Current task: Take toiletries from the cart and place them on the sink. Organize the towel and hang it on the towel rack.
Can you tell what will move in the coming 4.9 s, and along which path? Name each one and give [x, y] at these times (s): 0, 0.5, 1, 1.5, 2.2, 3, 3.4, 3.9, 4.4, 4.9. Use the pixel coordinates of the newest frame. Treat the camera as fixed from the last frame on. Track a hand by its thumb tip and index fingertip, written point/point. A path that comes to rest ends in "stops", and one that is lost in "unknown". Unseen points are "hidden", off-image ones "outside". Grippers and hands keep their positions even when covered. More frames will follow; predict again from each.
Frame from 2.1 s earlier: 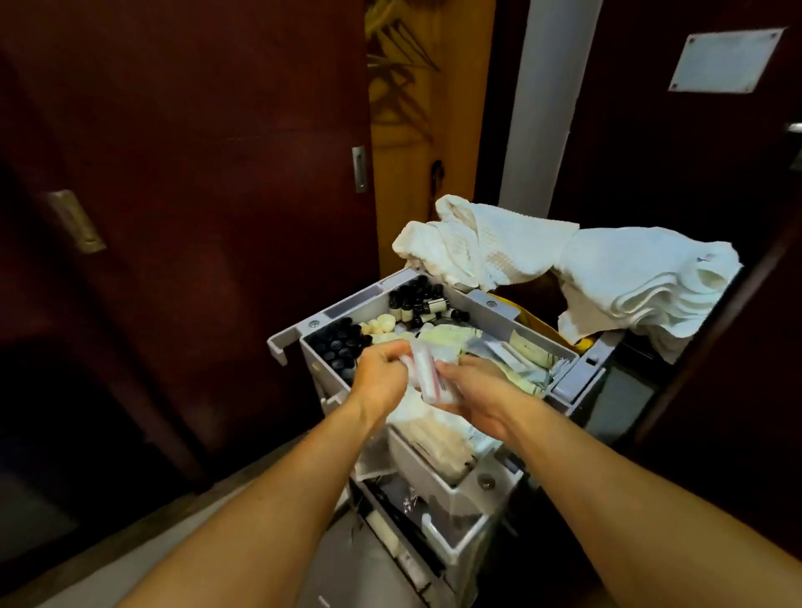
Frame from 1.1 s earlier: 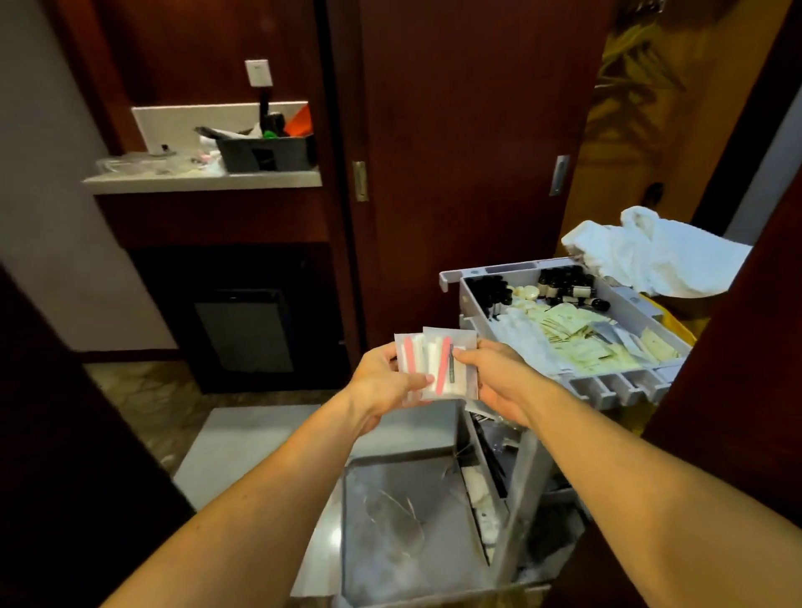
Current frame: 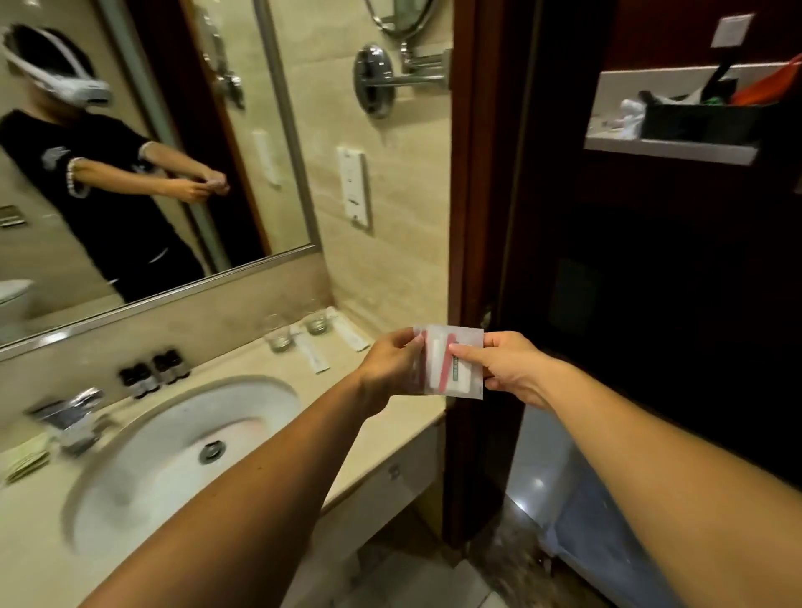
white toiletry packets with pink stripe: [451, 361] [291, 405] [92, 461] outside [18, 493] [26, 493] [8, 484] [7, 491] [6, 499] [6, 499]
left hand: [423, 335]/[437, 341] [255, 385]/[280, 384] [61, 437]/[81, 439] outside [13, 516]/outside [20, 503]/outside [1, 485]/outside outside [78, 489]/[77, 454] [326, 419]/[318, 387]
right hand: [446, 347]/[450, 349] [285, 409]/[293, 392] [64, 478]/[87, 459] outside [36, 477]/[31, 489] [37, 474]/[49, 473] [57, 472]/[70, 457] [81, 444]/[90, 430] [159, 456]/[170, 418] [380, 430]/[384, 379]

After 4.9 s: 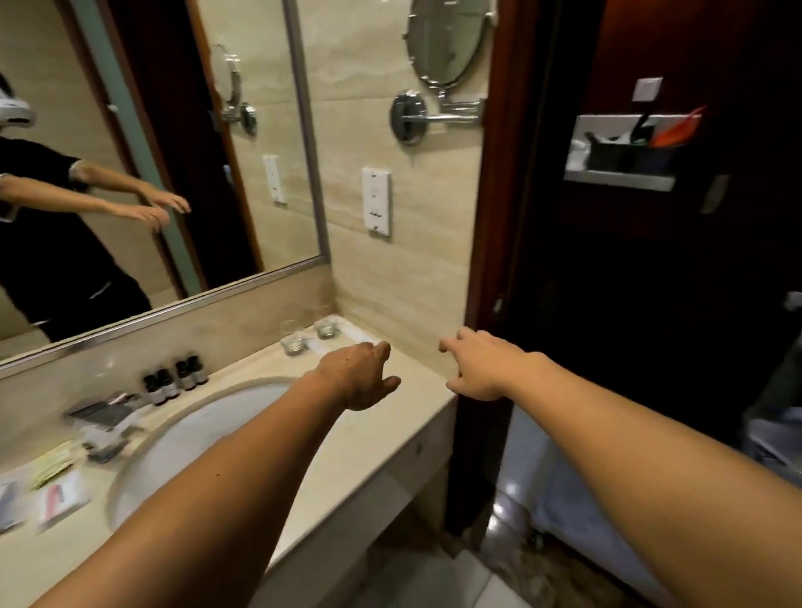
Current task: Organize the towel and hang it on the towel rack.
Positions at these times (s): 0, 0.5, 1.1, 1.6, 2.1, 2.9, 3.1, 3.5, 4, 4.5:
left hand: [397, 376]/[382, 355] [615, 353]/[598, 331] [779, 325]/[767, 311] outside outside outside outside outside outside outside
right hand: [446, 378]/[439, 343] [657, 362]/[646, 326] outside outside outside outside outside outside outside outside

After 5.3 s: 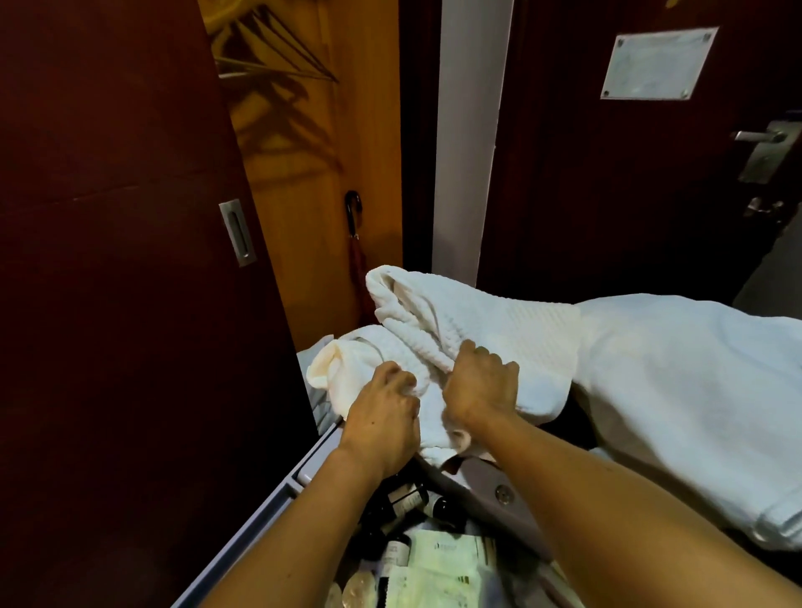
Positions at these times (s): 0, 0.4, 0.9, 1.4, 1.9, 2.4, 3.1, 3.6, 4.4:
white waffle-textured towel: [476, 336] [470, 328] [461, 340] [424, 360] [404, 387] [423, 337] [434, 549] outside outside
left hand: [421, 403]/[420, 398] [437, 413]/[441, 391] [421, 430]/[424, 395] [386, 350]/[407, 363] [362, 416]/[374, 378] [392, 373]/[417, 318] [505, 564]/[437, 425] [444, 591]/[349, 568] outside
right hand: [452, 381]/[465, 349] [432, 366]/[436, 335] [411, 377]/[411, 348] [393, 439]/[382, 398] [408, 379]/[435, 348] [464, 339]/[458, 285] [507, 469]/[525, 441] outside outside

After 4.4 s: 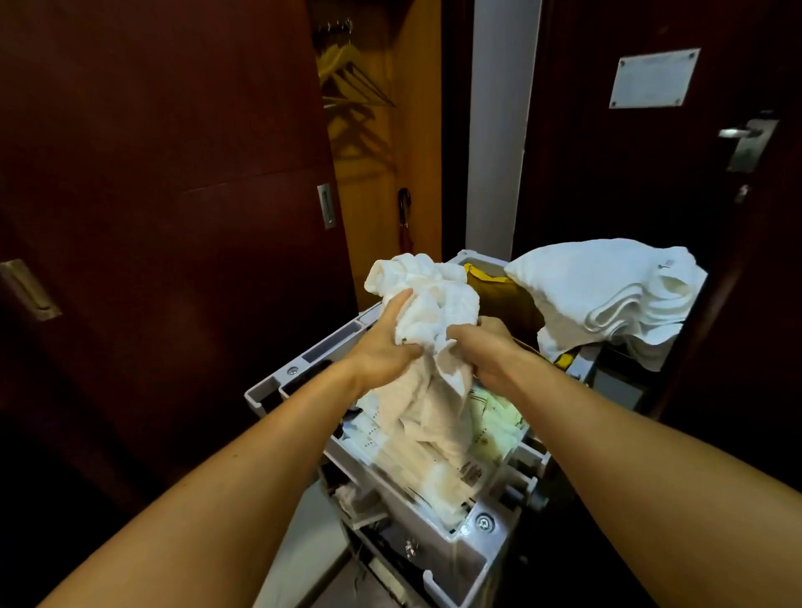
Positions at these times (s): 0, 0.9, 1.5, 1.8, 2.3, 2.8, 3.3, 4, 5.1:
white waffle-textured towel: [429, 376] [407, 365] [424, 365] [419, 381] [416, 389] [419, 391] [422, 387] [418, 391] [393, 339]
left hand: [426, 345]/[416, 294] [414, 354]/[413, 305] [359, 340]/[365, 344] [388, 330]/[390, 345] [410, 342]/[403, 331] [418, 351]/[408, 349] [407, 341]/[401, 352] [363, 361]/[351, 348] [297, 259]/[297, 267]
right hand: [449, 340]/[451, 332] [389, 320]/[406, 295] [486, 326]/[479, 299] [451, 338]/[443, 351] [425, 351]/[416, 352] [434, 359]/[410, 361] [437, 397]/[447, 403] [474, 375]/[472, 388] [492, 323]/[482, 307]

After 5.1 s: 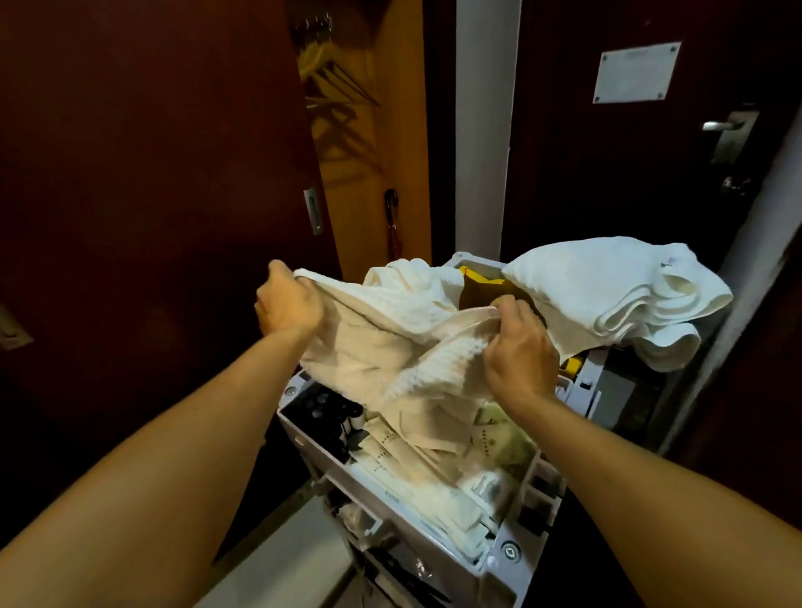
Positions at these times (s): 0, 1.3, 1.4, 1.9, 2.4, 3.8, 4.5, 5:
white waffle-textured towel: [401, 357] [407, 382] [407, 380] [421, 405] [415, 416] [388, 393] [433, 392] [432, 411]
left hand: [292, 275]/[292, 284] [301, 373]/[304, 376] [301, 347]/[307, 356] [410, 390]/[385, 313] [399, 316]/[395, 312] [385, 335]/[381, 333] [426, 355]/[400, 331] [409, 402]/[384, 392]
right hand: [505, 335]/[494, 319] [492, 331]/[479, 317] [485, 324]/[470, 314] [447, 312]/[447, 291] [409, 351]/[426, 332] [382, 388]/[404, 355] [460, 340]/[455, 347] [433, 423]/[447, 369]

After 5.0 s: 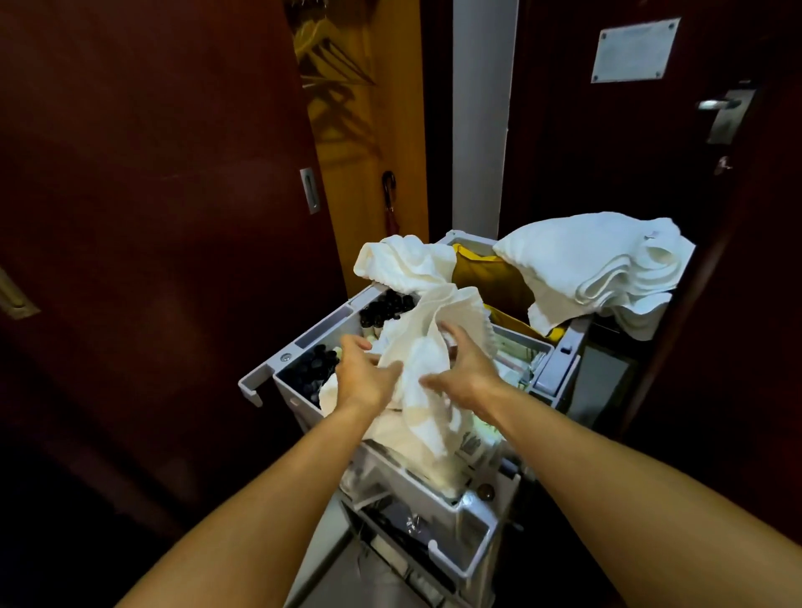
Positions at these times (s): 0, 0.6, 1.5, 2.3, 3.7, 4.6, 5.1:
white waffle-textured towel: [417, 370] [424, 372] [425, 383] [421, 380] [413, 369] [402, 363] [412, 360]
left hand: [396, 361]/[372, 351] [440, 394]/[421, 403] [431, 403]/[432, 402] [416, 424]/[432, 414] [364, 317]/[344, 282] [340, 297]/[348, 286] [374, 297]/[353, 297]
right hand: [418, 380]/[433, 332] [438, 400]/[451, 387] [442, 422]/[441, 395] [444, 422]/[432, 408] [479, 350]/[482, 358] [461, 338]/[475, 348] [467, 320]/[494, 321]

